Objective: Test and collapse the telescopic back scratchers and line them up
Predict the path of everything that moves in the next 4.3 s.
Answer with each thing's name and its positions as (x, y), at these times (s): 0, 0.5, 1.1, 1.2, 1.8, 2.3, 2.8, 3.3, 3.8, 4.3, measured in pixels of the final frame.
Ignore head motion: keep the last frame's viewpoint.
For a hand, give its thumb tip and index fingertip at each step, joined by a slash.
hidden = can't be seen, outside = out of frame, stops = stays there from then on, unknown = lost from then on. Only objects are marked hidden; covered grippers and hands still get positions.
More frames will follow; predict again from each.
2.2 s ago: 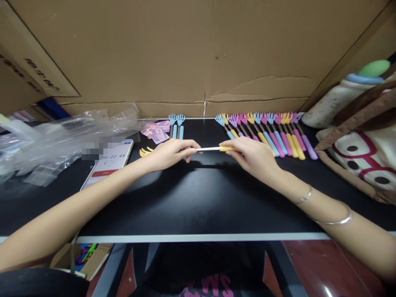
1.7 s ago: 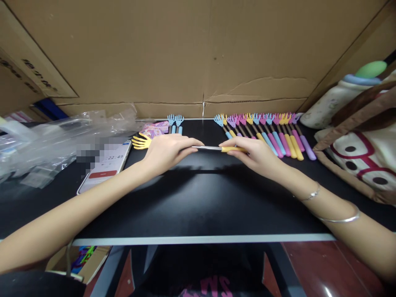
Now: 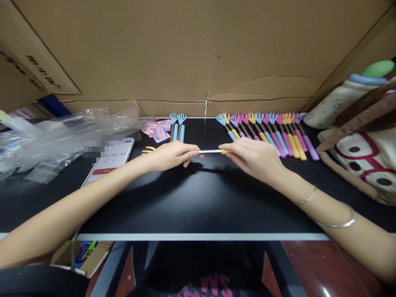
yellow telescopic back scratcher: (204, 152) (204, 149) (203, 153) (204, 153) (202, 152) (197, 146) stops
left hand: (199, 152)/(201, 159) (198, 151)/(199, 148) (199, 156)/(199, 152) (199, 156)/(199, 153) (191, 153)/(193, 149) (186, 148)/(183, 146) (185, 147)/(177, 151) (187, 148)/(177, 148) stops
right hand: (226, 153)/(222, 148) (227, 152)/(229, 149) (226, 158)/(227, 159) (226, 158)/(227, 158) (229, 156)/(230, 157) (235, 151)/(236, 153) (234, 148)/(236, 148) stops

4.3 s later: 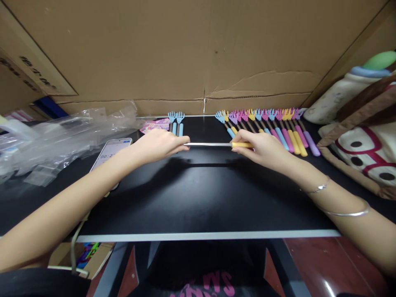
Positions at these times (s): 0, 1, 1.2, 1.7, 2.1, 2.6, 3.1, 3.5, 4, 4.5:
yellow telescopic back scratcher: (196, 144) (195, 150) (193, 154) (192, 155) (192, 155) (195, 147) (195, 144) (195, 143) (193, 146) (193, 145)
left hand: (187, 148)/(177, 148) (184, 155)/(177, 160) (183, 158)/(173, 162) (183, 159)/(173, 161) (182, 160)/(175, 162) (188, 150)/(179, 158) (188, 147)/(174, 147) (186, 147)/(175, 147) (188, 152)/(172, 160) (184, 149)/(170, 148)
right hand: (234, 148)/(237, 147) (250, 149)/(256, 151) (249, 153)/(253, 153) (245, 155)/(249, 155) (244, 154)/(250, 157) (245, 146)/(252, 152) (244, 148)/(247, 158) (245, 143)/(251, 150) (242, 142)/(254, 148) (243, 144)/(248, 147)

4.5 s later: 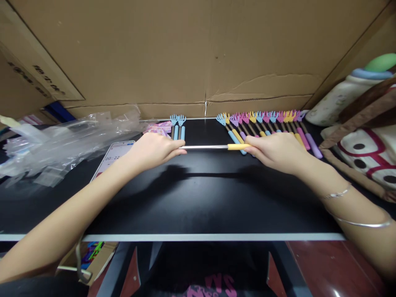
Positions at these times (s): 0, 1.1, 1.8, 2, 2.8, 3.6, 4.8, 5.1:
left hand: (185, 151)/(172, 151) (183, 155)/(170, 155) (181, 153)/(171, 155) (181, 153)/(171, 155) (182, 153)/(173, 156) (182, 155)/(172, 156) (185, 157)/(175, 158) (185, 158)/(176, 160)
right hand: (243, 147)/(249, 149) (239, 151)/(248, 150) (238, 153)/(249, 154) (238, 153)/(248, 154) (240, 152)/(248, 154) (234, 157)/(244, 163) (234, 157)/(241, 157) (236, 156)/(243, 156)

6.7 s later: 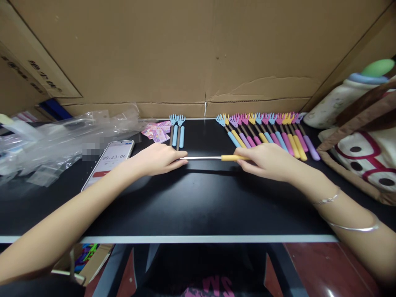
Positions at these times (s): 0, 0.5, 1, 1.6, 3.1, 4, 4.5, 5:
left hand: (186, 161)/(175, 163) (184, 159)/(175, 160) (185, 160)/(174, 161) (185, 159)/(174, 161) (185, 160)/(175, 162) (186, 151)/(177, 153) (187, 153)/(178, 154) (188, 158)/(179, 156)
right hand: (238, 160)/(241, 162) (237, 158)/(240, 160) (236, 159)/(238, 161) (237, 158)/(241, 160) (233, 160)/(238, 161) (231, 157)/(233, 168) (230, 159)/(231, 175) (229, 159)/(230, 163)

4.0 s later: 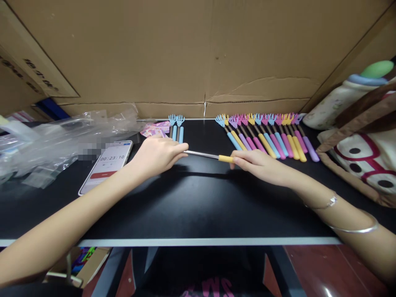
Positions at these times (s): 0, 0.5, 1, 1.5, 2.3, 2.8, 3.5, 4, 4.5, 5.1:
yellow telescopic back scratcher: (194, 153) (196, 156) (196, 156) (196, 160) (196, 161) (197, 160) (197, 158) (198, 159) (198, 159) (197, 152)
left hand: (185, 152)/(176, 154) (187, 154)/(177, 155) (187, 159)/(178, 157) (189, 163)/(179, 163) (190, 164)/(180, 166) (190, 162)/(185, 160) (191, 160)/(186, 159) (192, 161)/(187, 161) (190, 163)/(185, 161) (186, 155)/(180, 155)
right hand: (230, 159)/(233, 169) (230, 160)/(231, 177) (229, 161)/(230, 164) (227, 164)/(231, 164) (228, 163)/(233, 165) (227, 166)/(228, 165) (228, 166)/(229, 162) (228, 164)/(230, 160) (229, 163)/(231, 159) (232, 156)/(234, 153)

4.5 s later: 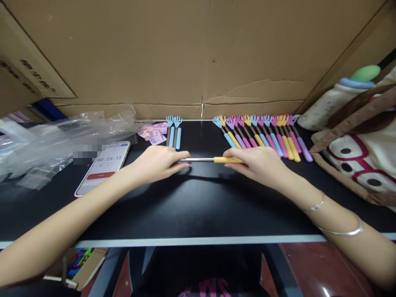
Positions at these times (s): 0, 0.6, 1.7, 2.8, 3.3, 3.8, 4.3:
yellow telescopic back scratcher: (195, 159) (194, 153) (194, 158) (191, 149) (191, 153) (190, 154) (190, 157)
left hand: (187, 164)/(182, 162) (183, 155)/(177, 156) (186, 156)/(181, 156) (182, 151)/(173, 154) (183, 152)/(173, 155) (182, 156)/(174, 157) (182, 159)/(173, 161)
right hand: (225, 163)/(227, 160) (228, 156)/(230, 154) (222, 165)/(219, 171) (232, 144)/(233, 148) (233, 147)/(234, 153) (228, 155)/(229, 158) (227, 156)/(229, 159)

